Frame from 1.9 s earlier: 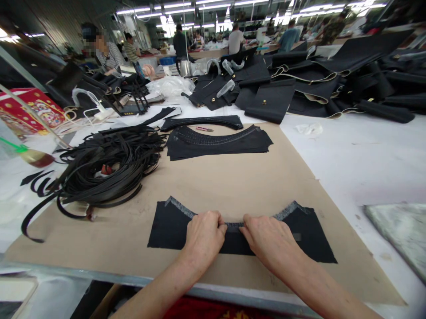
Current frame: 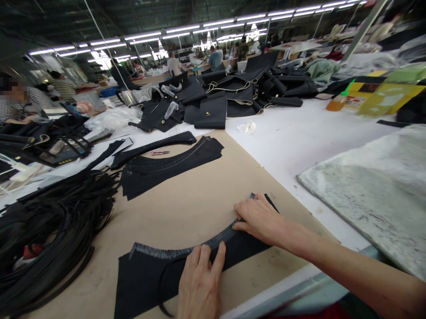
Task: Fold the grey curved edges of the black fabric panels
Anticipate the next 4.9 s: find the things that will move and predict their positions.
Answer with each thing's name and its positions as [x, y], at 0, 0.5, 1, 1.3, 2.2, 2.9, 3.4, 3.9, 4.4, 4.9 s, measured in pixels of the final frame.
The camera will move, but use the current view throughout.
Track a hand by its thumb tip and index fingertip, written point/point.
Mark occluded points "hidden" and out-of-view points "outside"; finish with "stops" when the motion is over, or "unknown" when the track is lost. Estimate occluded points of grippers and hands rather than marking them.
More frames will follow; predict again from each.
black fabric panel with grey curved edge: [194, 264] [199, 262] [199, 262] [199, 262] [201, 263] [201, 262] [209, 256] [210, 258] stops
thin black fabric strip: [192, 254] [196, 255] [197, 256] [197, 256] [198, 256] [199, 255] [208, 250] stops
left hand: [204, 271]/[222, 244] [217, 262]/[232, 235] [218, 261]/[233, 234] [218, 260]/[233, 234] [219, 258]/[234, 233] [219, 259]/[234, 233] [223, 266]/[224, 248] [152, 274]/[160, 271] [156, 261]/[159, 256] [157, 260]/[158, 256]
right hand: [236, 224]/[243, 220] [253, 212]/[252, 208] [255, 209]/[251, 209] [255, 208]/[253, 209] [256, 203]/[250, 199] [254, 201]/[252, 196] [234, 217]/[231, 213] [223, 255]/[199, 255] [222, 257]/[198, 260] [220, 259]/[196, 260]

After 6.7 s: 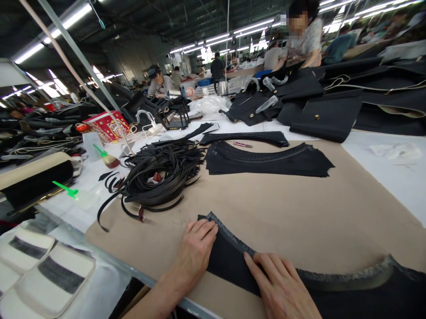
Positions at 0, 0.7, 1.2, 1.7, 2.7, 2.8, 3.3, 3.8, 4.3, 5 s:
black fabric panel with grey curved edge: [290, 291] [276, 282] [273, 281] [274, 280] [259, 277] [258, 275] [251, 273] [250, 273] [279, 288] [294, 290]
thin black fabric strip: [293, 281] [280, 274] [277, 271] [278, 271] [267, 269] [266, 268] [273, 271] [281, 274] [290, 277] [300, 279]
left hand: [213, 235]/[221, 228] [213, 226]/[217, 221] [215, 221]/[219, 228] [210, 226]/[219, 228] [201, 235]/[213, 228] [201, 235]/[213, 228] [201, 238]/[211, 227] [201, 239]/[211, 230] [216, 238]/[223, 232] [232, 241]/[243, 250]
right hand: [265, 280]/[245, 257] [226, 237]/[224, 230] [229, 235]/[220, 232] [235, 243]/[219, 235] [227, 240]/[213, 224] [225, 237]/[212, 222] [219, 234]/[208, 219] [210, 229]/[202, 216] [239, 248]/[232, 236] [249, 251]/[244, 254]

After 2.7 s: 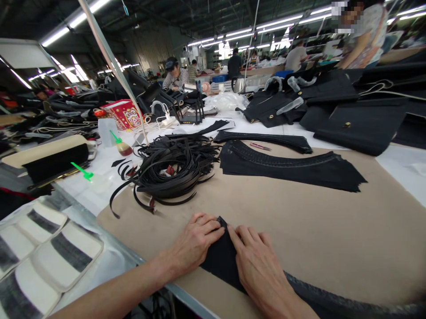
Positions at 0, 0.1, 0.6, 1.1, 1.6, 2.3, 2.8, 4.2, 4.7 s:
black fabric panel with grey curved edge: [280, 294] [278, 292] [271, 289] [271, 289] [306, 312] [323, 318] [323, 317] outside outside
thin black fabric strip: [290, 288] [288, 286] [298, 291] [308, 297] [319, 303] [330, 306] hidden hidden hidden
left hand: [214, 237]/[227, 232] [214, 238]/[227, 232] [214, 240]/[226, 231] [214, 241]/[225, 234] [232, 243]/[240, 238] [249, 250]/[260, 261] [248, 264]/[263, 264] [291, 292]/[302, 299] [279, 300]/[295, 296]
right hand: [242, 247]/[227, 228] [240, 244]/[226, 225] [234, 239]/[222, 221] [225, 232]/[215, 217] [256, 258]/[248, 243] [267, 263]/[262, 266] [280, 277]/[275, 280] [314, 301]/[311, 310] [316, 308]/[308, 303]

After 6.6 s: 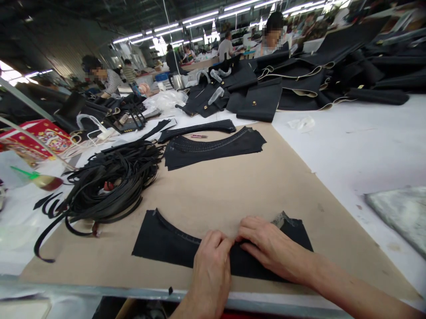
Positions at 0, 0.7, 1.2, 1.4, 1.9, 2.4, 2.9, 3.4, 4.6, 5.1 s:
black fabric panel with grey curved edge: [223, 260] [222, 261] [225, 261] [224, 261] [221, 263] [224, 261] [225, 262] [225, 261] [229, 258] [232, 256]
left hand: [226, 246]/[238, 247] [240, 249]/[249, 241] [243, 259]/[255, 241] [237, 271]/[253, 250] [258, 244]/[269, 235] [262, 248]/[272, 237] [269, 243]/[274, 230] [273, 237]/[283, 228] [278, 239]/[290, 225] [277, 237]/[291, 222]
right hand: [243, 244]/[241, 249] [258, 241]/[255, 242] [264, 241]/[262, 244] [267, 239]/[266, 242] [275, 239]/[270, 235] [283, 232]/[280, 236] [289, 232]/[282, 230] [295, 228]/[291, 230] [309, 221]/[294, 223] [326, 230]/[307, 227]

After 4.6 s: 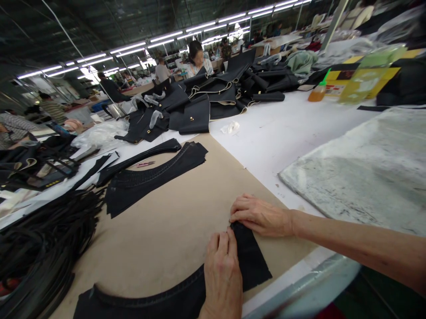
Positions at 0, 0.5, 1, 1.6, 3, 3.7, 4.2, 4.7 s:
black fabric panel with grey curved edge: [178, 301] [180, 299] [180, 298] [182, 299] [188, 301] [181, 309] [173, 295] [163, 253]
left hand: [226, 247]/[232, 228] [224, 246]/[232, 224] [224, 243]/[230, 221] [232, 243]/[240, 222] [215, 308]/[199, 268] outside/[144, 294] outside/[84, 305] [78, 278]/[77, 280]
right hand: [241, 219]/[233, 226] [253, 222]/[242, 225] [255, 222]/[242, 225] [254, 222]/[242, 224] [239, 254]/[219, 239] [232, 280]/[212, 258] unknown

